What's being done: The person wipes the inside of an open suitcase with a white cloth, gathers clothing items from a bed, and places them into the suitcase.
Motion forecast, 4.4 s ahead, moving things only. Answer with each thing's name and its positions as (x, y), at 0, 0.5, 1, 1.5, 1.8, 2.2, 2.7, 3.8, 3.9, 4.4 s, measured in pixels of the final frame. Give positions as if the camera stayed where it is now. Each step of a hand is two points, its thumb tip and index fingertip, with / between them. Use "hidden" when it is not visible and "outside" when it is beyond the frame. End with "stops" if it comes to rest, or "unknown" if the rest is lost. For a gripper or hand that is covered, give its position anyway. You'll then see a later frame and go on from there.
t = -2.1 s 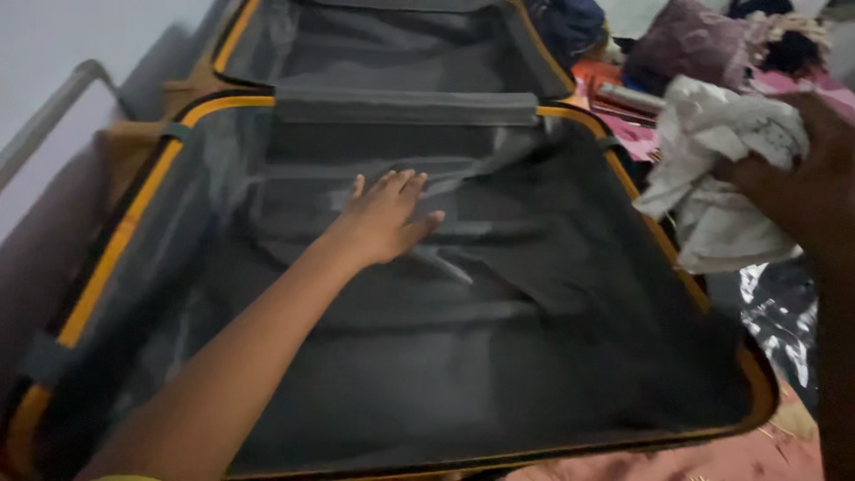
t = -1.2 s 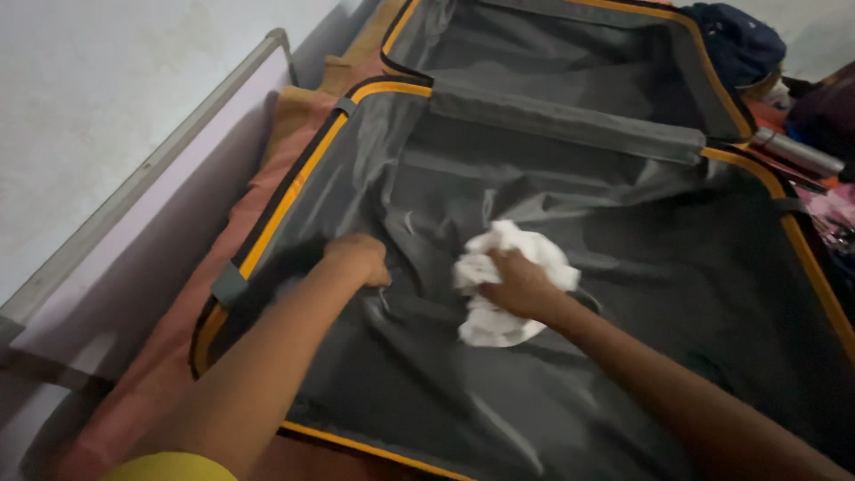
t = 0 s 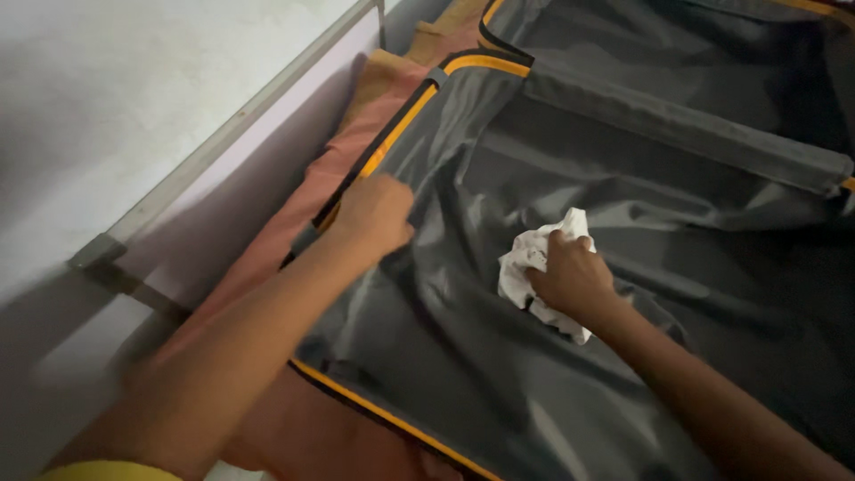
white cloth: (545, 271) (463, 250) (411, 223) (413, 248) (445, 233) (449, 209) (427, 230) (436, 232) (418, 240) (372, 309)
left hand: (410, 233)/(398, 215) (346, 254)/(346, 246) (315, 225)/(299, 221) (321, 225)/(304, 210) (352, 227)/(351, 194) (348, 239)/(349, 235) (329, 215)/(316, 170) (330, 216)/(333, 208) (326, 216)/(330, 207) (318, 208)/(325, 181)
right hand: (533, 276)/(565, 242) (449, 246)/(474, 238) (395, 241)/(400, 201) (389, 239)/(399, 220) (415, 206)/(428, 200) (439, 179)/(442, 173) (413, 218)/(418, 211) (416, 227)/(419, 203) (399, 244)/(397, 209) (393, 335)/(349, 293)

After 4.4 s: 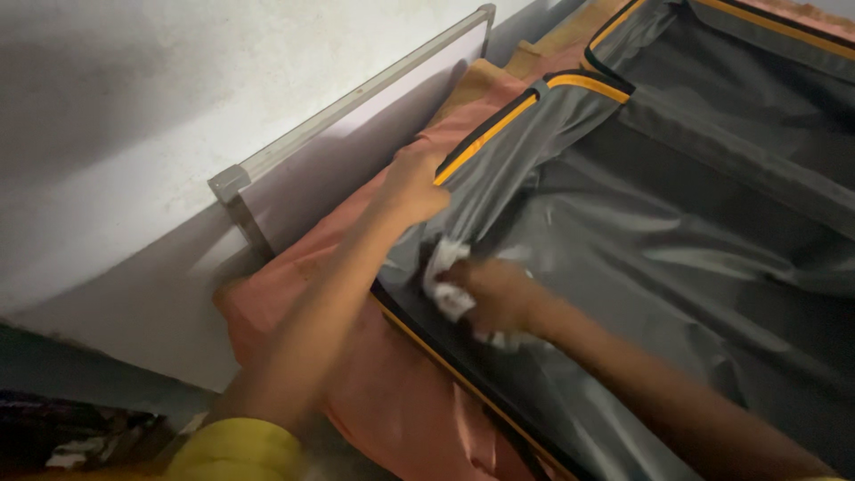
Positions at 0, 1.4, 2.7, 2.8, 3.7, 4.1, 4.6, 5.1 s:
white cloth: (461, 291) (508, 252) (653, 224) (725, 235) (583, 168) (552, 200) (546, 196) (522, 217)
left hand: (440, 187)/(452, 164) (427, 204)/(442, 178) (437, 215)/(425, 165) (452, 211)/(445, 148) (458, 180)/(460, 141) (461, 189)/(462, 154) stops
right hand: (475, 320)/(443, 271) (518, 245)/(505, 221) (654, 214)/(638, 211) (739, 232)/(740, 227) (580, 157)/(585, 149) (530, 171)/(539, 169) (539, 190)/(524, 173) (504, 223)/(500, 199)

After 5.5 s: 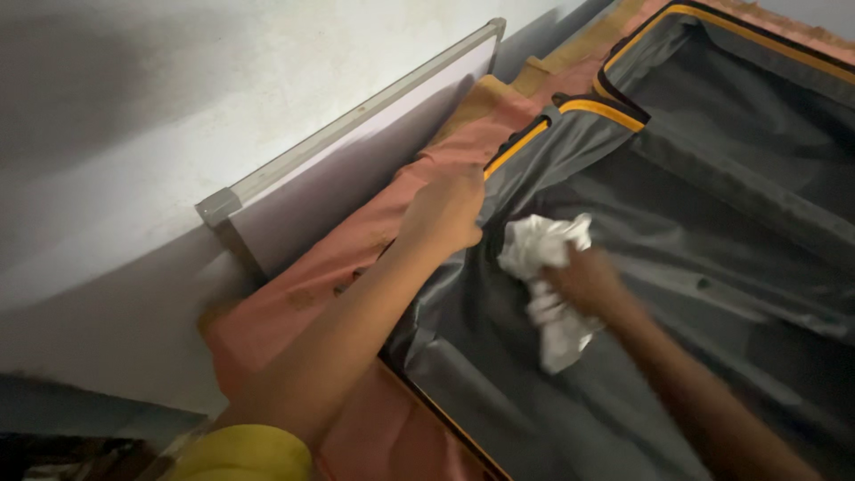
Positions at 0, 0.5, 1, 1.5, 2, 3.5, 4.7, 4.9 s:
white cloth: (548, 278) (479, 279) (525, 82) (567, 274) (519, 267) outside outside outside
left hand: (470, 227)/(471, 189) (473, 229)/(468, 202) (475, 210)/(483, 196) (461, 209)/(452, 225) (456, 211)/(446, 225) (482, 213)/(464, 187) outside outside
right hand: (539, 266)/(540, 256) (476, 265)/(469, 252) (544, 167)/(558, 150) (565, 237)/(613, 222) (491, 248)/(515, 227) outside outside outside

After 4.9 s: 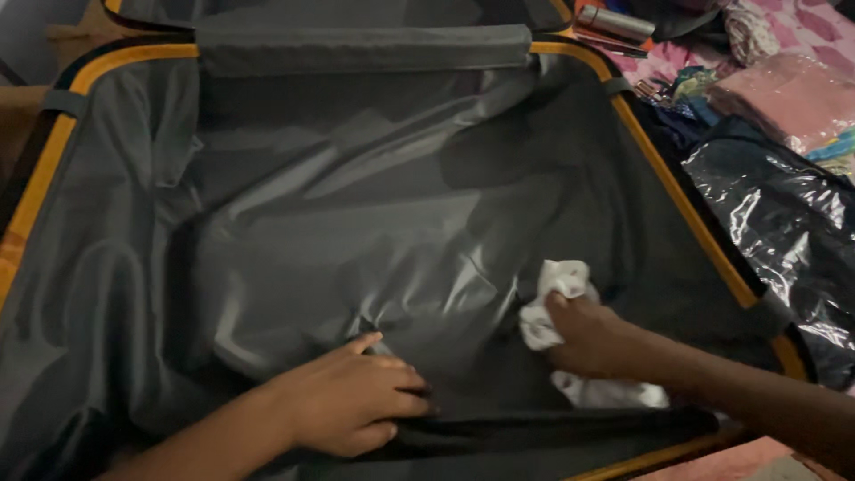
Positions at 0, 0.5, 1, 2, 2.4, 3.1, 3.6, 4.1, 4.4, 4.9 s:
white cloth: (574, 331) (521, 250) (441, 380) (257, 319) (437, 192) (390, 210) (390, 210) (390, 210) (390, 210) (436, 213)
left hand: (386, 433)/(429, 411) (363, 416)/(404, 384) (285, 415)/(330, 360) (206, 460)/(219, 458) (273, 328)/(275, 303) (263, 257)/(267, 253) (249, 385)/(252, 349) (226, 351)/(219, 300) (256, 300)/(248, 283) (239, 278)/(241, 256)
right hand: (556, 340)/(564, 304) (531, 237)/(525, 212) (410, 370)/(399, 337) (304, 293)/(307, 253) (445, 216)/(435, 135) (324, 305)/(330, 283) (321, 264)/(332, 267) (319, 257)/(336, 260) (357, 230)/(368, 232) (441, 212)/(437, 163)

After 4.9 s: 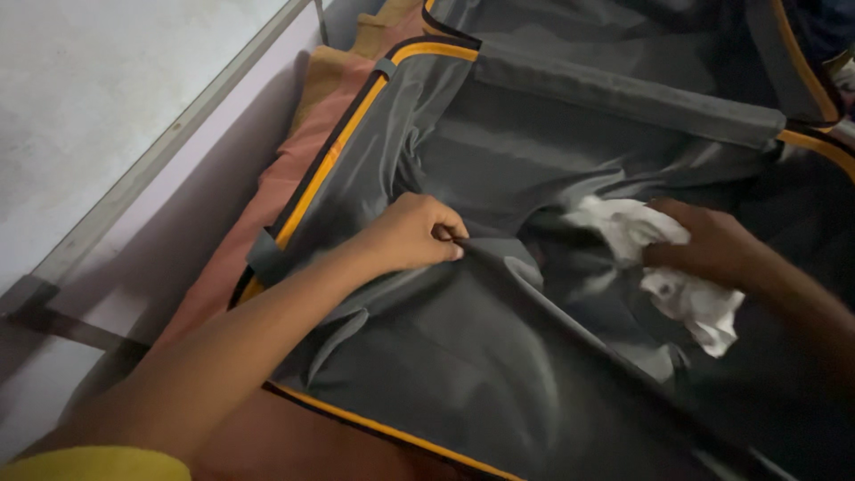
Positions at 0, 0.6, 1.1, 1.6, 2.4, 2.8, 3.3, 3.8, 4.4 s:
white cloth: (661, 265) (361, 356) (416, 359) (312, 304) (497, 250) (365, 222) (491, 130) (405, 200) (514, 112)
left hand: (460, 253)/(463, 236) (433, 227)/(444, 223) (318, 146)/(314, 129) (249, 152)/(305, 171) (333, 215)/(316, 174) (298, 178)/(304, 202) (352, 229)/(315, 205) (254, 169)/(252, 164) (255, 182)/(251, 177)
right hand: (640, 264)/(649, 217) (399, 360)/(357, 340) (478, 357)/(422, 330) (329, 301)/(305, 269) (496, 224)/(516, 210) (357, 190)/(343, 199) (508, 105)/(500, 102) (368, 222)/(349, 197) (525, 106)/(538, 62)

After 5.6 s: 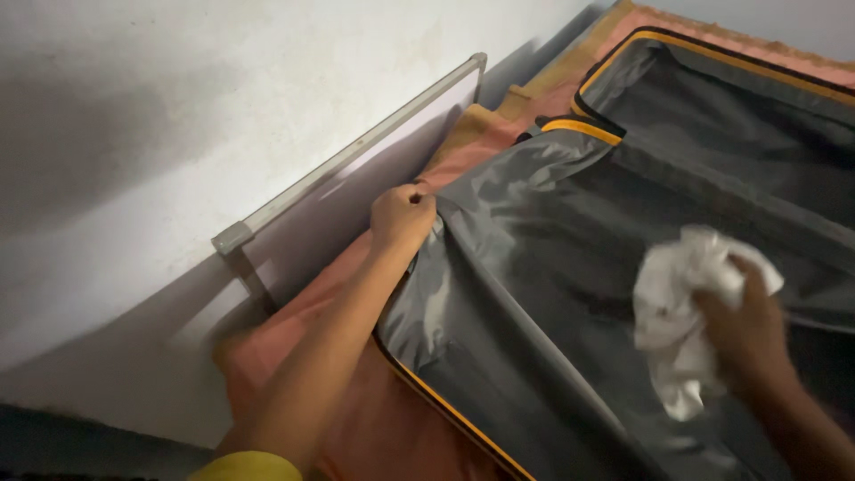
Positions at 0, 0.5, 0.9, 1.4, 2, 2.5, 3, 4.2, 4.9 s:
white cloth: (692, 314) (539, 272) (472, 152) (606, 230) (534, 204) (470, 139) (593, 223) (713, 241) (691, 204)
left hand: (426, 194)/(422, 197) (428, 195)/(424, 194) (427, 196)/(424, 195) (421, 195)/(420, 199) (420, 203)/(420, 204) (417, 204)/(418, 204) (420, 211)/(420, 216) (612, 218)/(614, 222) (634, 188)/(639, 190)
right hand: (686, 287)/(713, 250) (519, 298)/(519, 268) (445, 137)/(445, 109) (659, 208)/(667, 191) (541, 197)/(549, 188) (477, 128)/(471, 101) (592, 270)/(594, 259) (724, 230)/(727, 216) (671, 252)/(703, 181)

